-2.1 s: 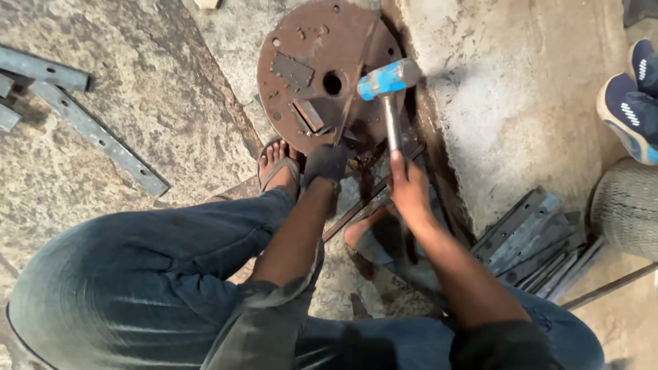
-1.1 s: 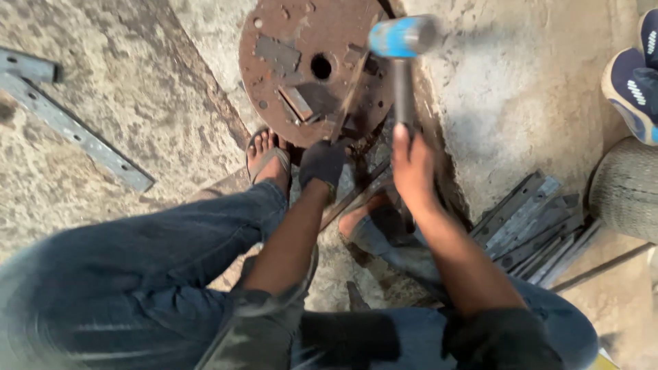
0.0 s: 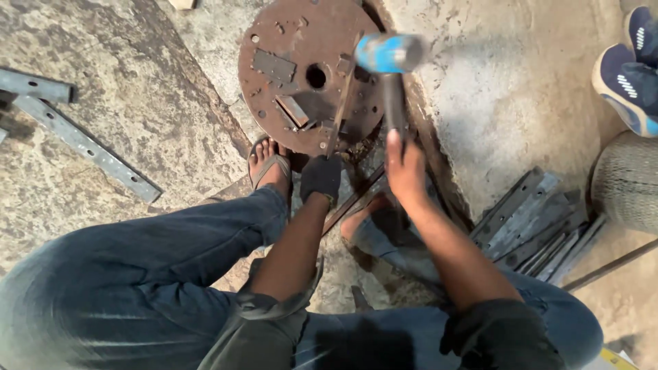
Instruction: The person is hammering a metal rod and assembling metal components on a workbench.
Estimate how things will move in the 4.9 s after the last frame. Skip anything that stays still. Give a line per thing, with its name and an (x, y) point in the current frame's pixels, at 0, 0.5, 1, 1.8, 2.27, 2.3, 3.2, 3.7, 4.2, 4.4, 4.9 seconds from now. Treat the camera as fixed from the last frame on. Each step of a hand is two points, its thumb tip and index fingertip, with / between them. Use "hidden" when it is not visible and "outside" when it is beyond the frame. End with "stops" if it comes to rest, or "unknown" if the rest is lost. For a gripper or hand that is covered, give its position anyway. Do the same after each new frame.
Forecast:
blue-headed hammer: (393, 90) (416, 77) (434, 75) (390, 89) (379, 96) (376, 100) (490, 123) (537, 142) stops
flat steel bar with slotted holes: (342, 101) (341, 112) (338, 111) (340, 115) (339, 103) (339, 104) (348, 97) (499, 156) (528, 208) (501, 206) (519, 202)
rusty square metal rod: (358, 195) (358, 195) (358, 195) (358, 195) (358, 195) (358, 195) (358, 195) (358, 195) (372, 186) (369, 182) (406, 177)
left hand: (337, 155)/(331, 163) (335, 167)/(330, 172) (334, 167)/(329, 171) (335, 169)/(329, 178) (333, 161)/(330, 167) (333, 161)/(330, 165) (341, 168)/(333, 169) (440, 230)/(428, 209) (367, 204)/(352, 191) (358, 193)/(352, 189) (402, 196)/(402, 185)
right hand: (392, 136)/(391, 153) (406, 127)/(404, 137) (419, 126)/(408, 143) (390, 132)/(394, 141) (384, 140)/(391, 150) (381, 140)/(390, 154) (466, 143)/(480, 143) (483, 174)/(479, 178) (502, 232)/(494, 238) (490, 228)/(486, 244) (504, 230)/(491, 232)

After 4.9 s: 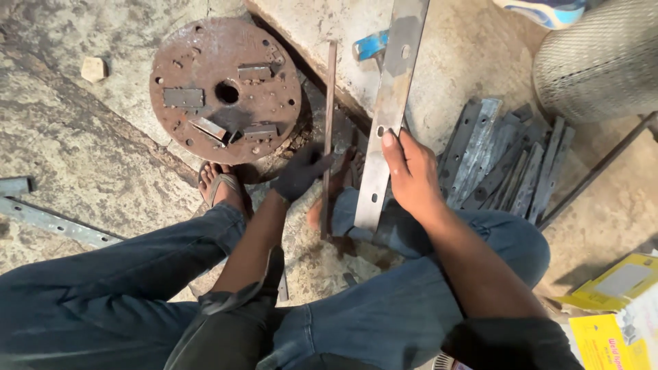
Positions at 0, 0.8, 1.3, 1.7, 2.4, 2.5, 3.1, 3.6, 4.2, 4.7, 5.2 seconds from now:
flat steel bar with slotted holes: (390, 108) (405, 106) (406, 106) (411, 105) (412, 107) (412, 107) (405, 116) (407, 115) (405, 109) (429, 94) (402, 115)
rusty square metal rod: (328, 142) (384, 106) (385, 108) (390, 108) (389, 111) (389, 111) (385, 115) (385, 116) (382, 113) (362, 110) (367, 109)
left hand: (330, 159)/(331, 151) (382, 104)/(383, 89) (387, 106)/(387, 95) (394, 106)/(389, 101) (395, 107)/(390, 99) (395, 107)/(391, 99) (391, 109)/(389, 100) (390, 108)/(392, 98) (392, 107)/(392, 104) (368, 96)/(372, 85) (372, 100)/(375, 91)
right hand: (387, 137)/(388, 147) (404, 134)/(392, 142) (405, 133)/(395, 144) (407, 133)/(398, 146) (409, 133)/(399, 147) (409, 133)/(400, 148) (399, 139)/(392, 145) (391, 143)/(385, 133) (393, 140)/(384, 132) (452, 116)/(408, 108) (405, 130)/(404, 134)

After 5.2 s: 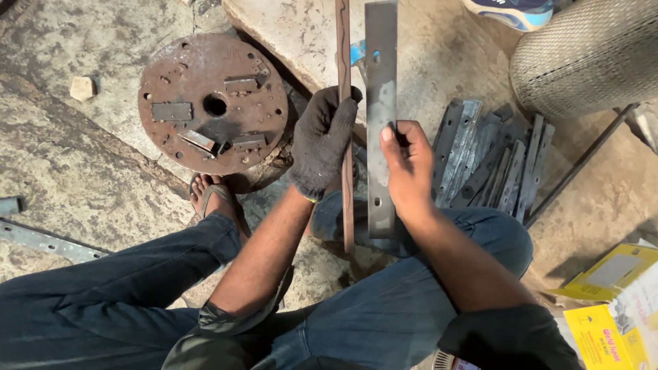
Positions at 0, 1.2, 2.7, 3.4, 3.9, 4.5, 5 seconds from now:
flat steel bar with slotted holes: (381, 118) (381, 115) (380, 116) (397, 118) (387, 109) (384, 114) (378, 127)
rusty square metal rod: (345, 113) (359, 117) (359, 118) (348, 119) (374, 109) (373, 115) (367, 128)
left hand: (351, 105)/(353, 96) (366, 112)/(363, 105) (365, 111)/(364, 104) (349, 97)/(352, 93) (375, 114)/(368, 84) (374, 114)/(368, 90) (369, 113)/(365, 92)
right hand: (385, 132)/(385, 136) (384, 135)/(382, 138) (383, 132)/(382, 137) (397, 122)/(382, 114) (382, 127)/(374, 117) (373, 136)/(372, 122) (372, 141)/(372, 123)

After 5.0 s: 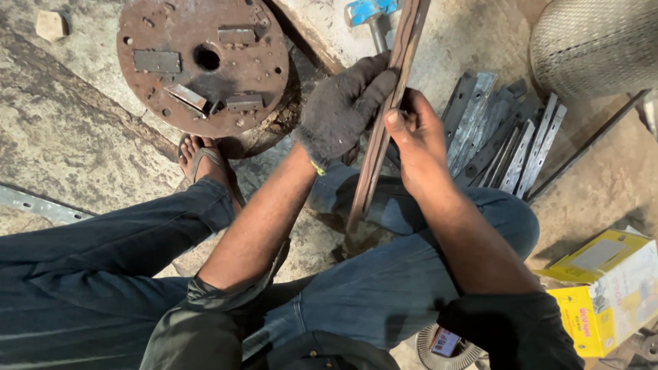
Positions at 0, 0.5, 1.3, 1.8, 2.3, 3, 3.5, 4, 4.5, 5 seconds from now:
blue-headed hammer: (377, 35) (377, 35) (377, 35) (377, 35) (377, 35) (377, 35) (377, 35) (377, 35) (377, 35) (387, 53)
flat steel bar with slotted holes: (396, 98) (399, 91) (405, 92) (403, 92) (401, 92) (403, 105) (435, 74) (377, 77) (332, 70) (333, 60)
rusty square metal rod: (386, 98) (406, 88) (404, 89) (399, 91) (394, 97) (383, 125) (366, 84) (298, 150) (326, 88) (326, 88)
left hand: (392, 80)/(387, 55) (395, 77)/(391, 51) (400, 82)/(393, 56) (397, 83)/(393, 60) (393, 80)/(394, 65) (393, 81)/(395, 64) (385, 80)/(378, 66) (304, 162)/(294, 162) (332, 123)/(328, 127) (323, 103)/(322, 109)
right hand: (389, 113)/(389, 92) (391, 110)/(388, 90) (391, 114)/(389, 98) (387, 114)/(389, 98) (383, 114)/(390, 103) (391, 115)/(394, 96) (413, 81)/(418, 68) (361, 81)/(383, 76) (330, 71)/(352, 73) (385, 94)/(398, 99)

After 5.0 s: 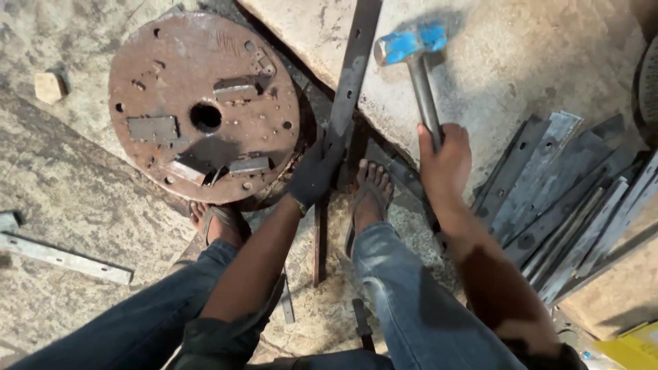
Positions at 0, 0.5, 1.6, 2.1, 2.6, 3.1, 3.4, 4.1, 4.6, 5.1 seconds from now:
blue-headed hammer: (422, 87) (462, 46) (405, 92) (403, 111) (410, 103) (438, 90) (421, 93) (474, 91) stops
flat steel bar with slotted holes: (350, 82) (371, 79) (371, 77) (376, 65) (374, 99) (369, 117) (365, 123) (386, 132) (429, 138) outside
left hand: (337, 144)/(338, 142) (359, 125)/(354, 139) (358, 109)/(356, 118) (362, 106)/(355, 121) (355, 142)/(342, 154) (346, 171)/(339, 186) (345, 174)/(339, 194) (385, 201)/(375, 199) (324, 181)/(309, 190) (333, 176)/(319, 169)
right hand: (420, 129)/(438, 131) (445, 98)/(438, 109) (406, 143)/(409, 155) (404, 155)/(405, 166) (414, 142)/(417, 157) (434, 133)/(427, 155) (425, 132)/(421, 156) (409, 131)/(432, 114) (433, 131)/(422, 142) (649, 316)/(526, 221)

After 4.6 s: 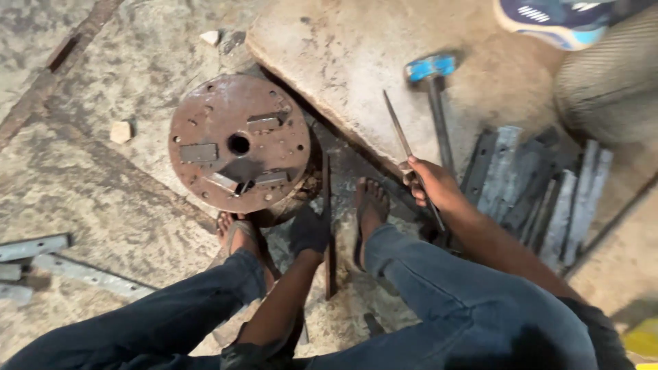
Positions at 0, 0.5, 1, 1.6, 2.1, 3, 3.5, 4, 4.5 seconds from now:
flat steel bar with slotted holes: (413, 164) (514, 122) (469, 156) (431, 162) (433, 174) (435, 176) (442, 180) stops
rusty square metal rod: (327, 224) (328, 217) (374, 202) (390, 252) stops
left hand: (330, 207)/(316, 218) (336, 210)/(324, 205) (390, 173)/(383, 146) (412, 192)/(400, 134) (406, 192)/(403, 138) (409, 195)/(411, 143) (411, 201)/(415, 144) stops
right hand: (415, 157)/(408, 169) (520, 168)/(463, 149) (476, 182)/(444, 165) (422, 204)/(424, 185) (424, 202)/(418, 178) (426, 201)/(423, 179) (438, 205)/(431, 177) (438, 207)/(434, 181) (436, 208)/(435, 184)

